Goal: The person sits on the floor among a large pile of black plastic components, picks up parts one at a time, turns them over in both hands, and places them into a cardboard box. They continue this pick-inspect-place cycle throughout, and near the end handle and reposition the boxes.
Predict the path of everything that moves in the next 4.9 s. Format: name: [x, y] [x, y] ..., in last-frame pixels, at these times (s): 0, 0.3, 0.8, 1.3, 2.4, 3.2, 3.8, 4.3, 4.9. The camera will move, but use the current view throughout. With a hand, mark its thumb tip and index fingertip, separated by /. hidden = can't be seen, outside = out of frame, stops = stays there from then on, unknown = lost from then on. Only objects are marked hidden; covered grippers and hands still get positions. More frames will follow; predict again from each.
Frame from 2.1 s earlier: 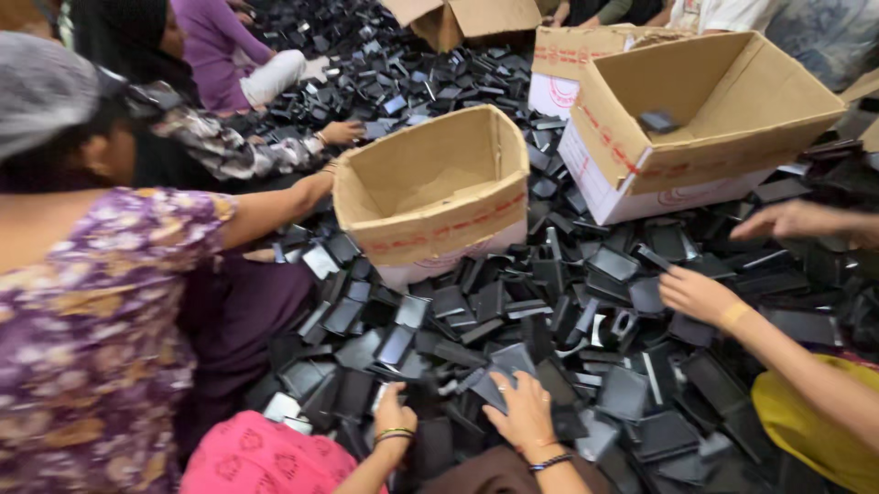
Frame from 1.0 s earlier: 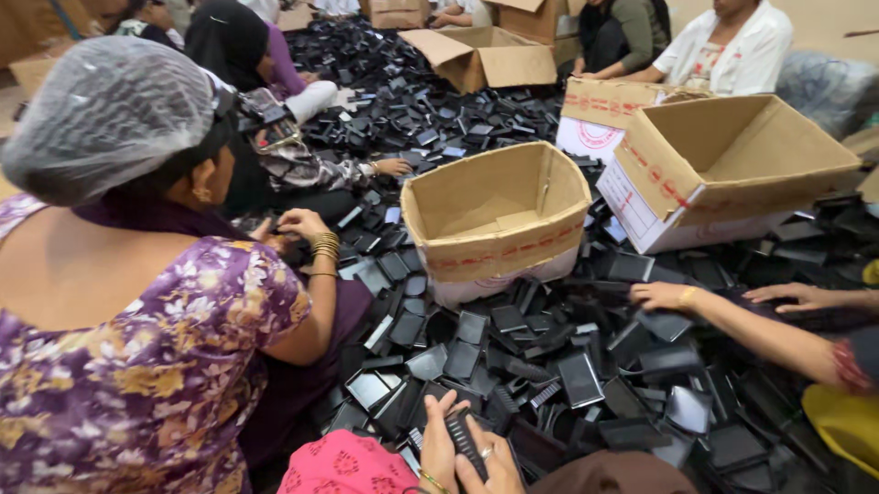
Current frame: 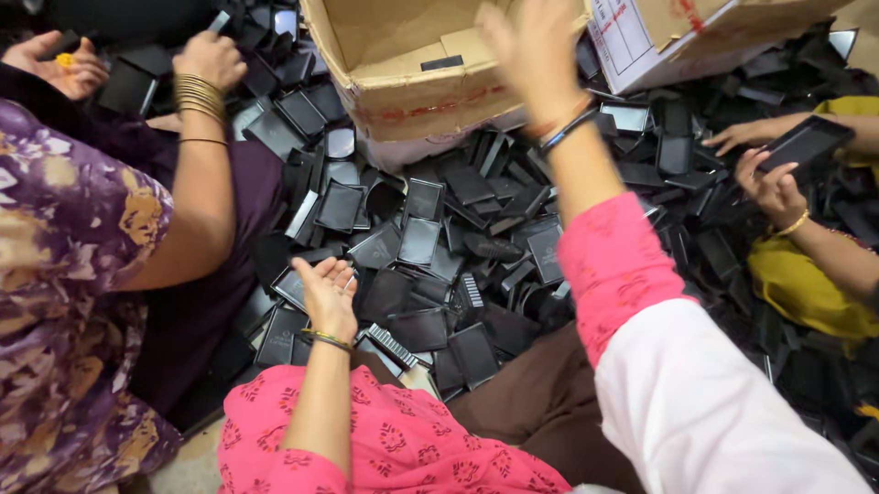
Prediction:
black plastic case: [442, 144] [447, 41] hidden hidden hidden hidden hidden hidden hidden
black plastic case: hidden hidden hidden [407, 314] [422, 297] hidden hidden hidden hidden
black plastic case: hidden hidden hidden hidden hidden hidden [398, 294] [418, 297] [460, 135]
left hand: [296, 264]/[336, 260] [346, 259]/[371, 267] [411, 272]/[411, 280] [394, 267]/[383, 269] [367, 264]/[408, 280] [383, 254]/[408, 269] [352, 249]/[388, 250] [369, 260]/[408, 258] [329, 260]/[369, 256]

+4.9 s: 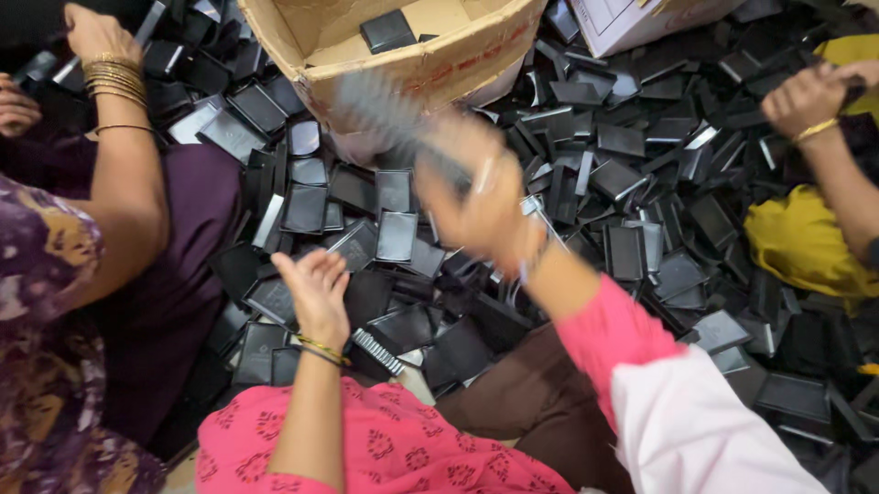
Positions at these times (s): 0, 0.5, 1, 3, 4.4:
black plastic case: hidden [473, 180] [376, 293] hidden hidden
left hand: [281, 266]/[328, 257] [347, 261]/[379, 271] [350, 265]/[372, 242] [215, 281]/[233, 267] [325, 251]/[328, 259]
right hand: [425, 184]/[426, 143] [465, 201]/[487, 170] [414, 293]/[399, 321] [416, 69]/[429, 36] [481, 236]/[487, 220]

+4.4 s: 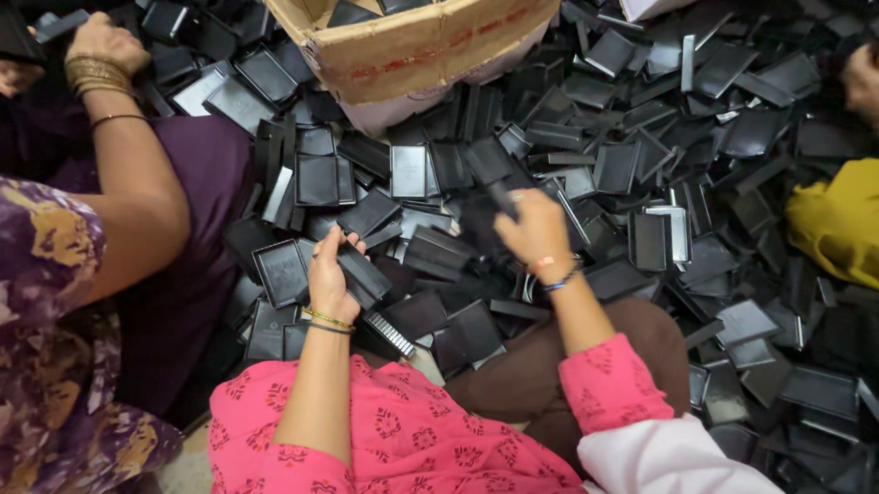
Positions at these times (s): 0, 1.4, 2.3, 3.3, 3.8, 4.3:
black plastic case: [361, 274] [423, 251] [468, 9] hidden hidden hidden
black plastic case: hidden hidden hidden [348, 225] [389, 295] [421, 294]
left hand: [335, 229]/[338, 237] [367, 233]/[408, 223] [201, 272]/[236, 249] [366, 261]/[334, 211] [317, 248]/[375, 237] [346, 253]/[400, 242]
right hand: [498, 218]/[504, 202] [426, 275]/[436, 239] [455, 95]/[475, 49] [488, 302]/[493, 294] [534, 260]/[542, 214] [425, 327]/[431, 276]

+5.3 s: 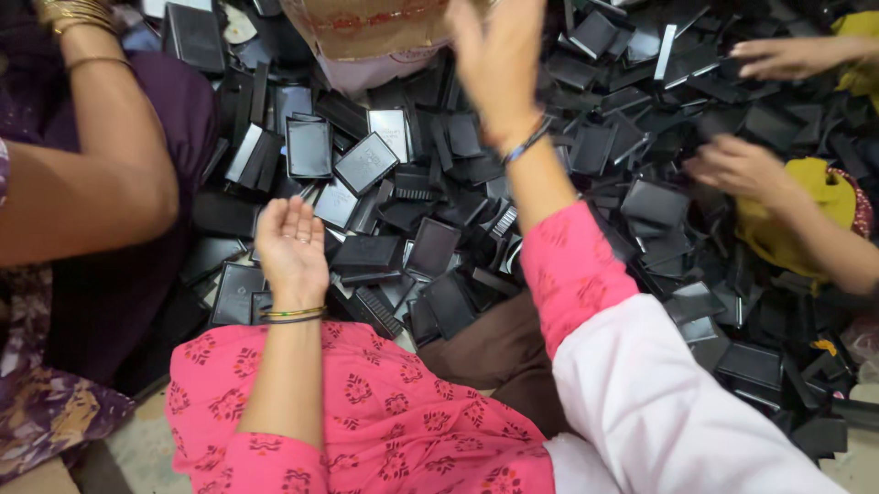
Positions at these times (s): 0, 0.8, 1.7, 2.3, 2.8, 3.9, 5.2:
black plastic case: hidden [337, 244] [400, 257] [399, 255] [398, 252] hidden hidden
left hand: [272, 202]/[283, 200] [321, 204]/[311, 188] [325, 215]/[379, 209] [326, 215]/[384, 206] [327, 214]/[383, 209] [246, 206]/[279, 200] [245, 198]/[303, 185]
right hand: [457, 17]/[473, 14] [398, 215]/[400, 200] [409, 275]/[416, 231] [410, 274]/[414, 234] [408, 279]/[412, 238] unknown

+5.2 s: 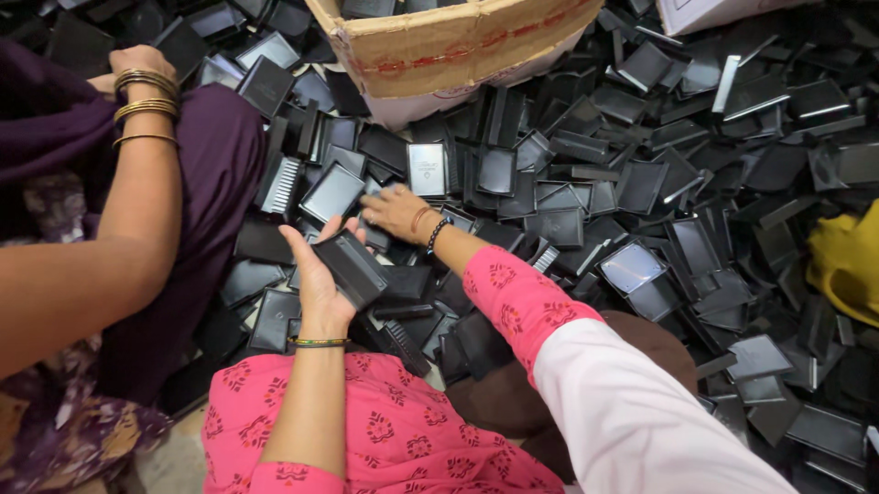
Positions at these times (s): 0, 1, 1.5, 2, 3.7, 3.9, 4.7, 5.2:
black plastic case: [352, 268] [381, 278] hidden hidden hidden hidden hidden hidden
black plastic case: hidden hidden hidden hidden [462, 284] [458, 287] [333, 295] [392, 306]
left hand: [284, 229]/[340, 214] [321, 227]/[355, 250] [282, 252]/[305, 246] [376, 220]/[348, 222] [318, 256]/[324, 242] [322, 261]/[328, 253] [271, 256]/[320, 250] [339, 261]/[382, 264]
right hand: [377, 224]/[367, 214] [401, 307]/[407, 273] [310, 164]/[297, 155] [391, 235]/[389, 203] [474, 109]/[483, 102] [461, 247]/[460, 247] [396, 307]/[395, 267] [410, 347]/[414, 293]

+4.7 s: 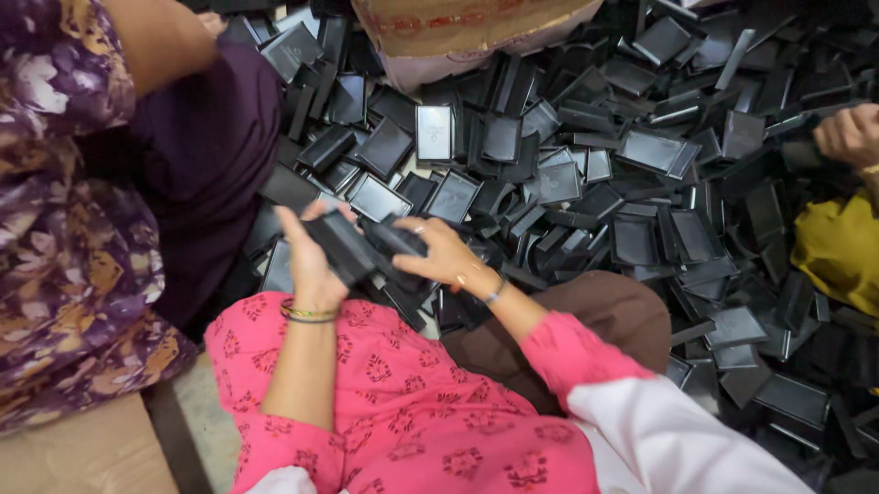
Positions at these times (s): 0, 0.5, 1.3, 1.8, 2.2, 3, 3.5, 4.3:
black plastic case: [341, 247] [395, 261] hidden hidden hidden hidden hidden hidden
black plastic case: hidden hidden hidden [359, 218] [418, 222] [410, 228] [429, 38] hidden
left hand: [283, 209]/[329, 207] [346, 218]/[387, 224] [326, 197]/[345, 204] [344, 187]/[333, 167] [410, 206]/[413, 208] [407, 210]/[401, 192] [332, 192]/[342, 169] [424, 212]/[403, 197]
right hand: [399, 265]/[399, 228] [410, 300]/[416, 251] [441, 179]/[444, 182] [412, 222]/[418, 216] [437, 231]/[444, 213] [415, 263]/[422, 228] [457, 99]/[471, 91] [429, 223]/[432, 219]

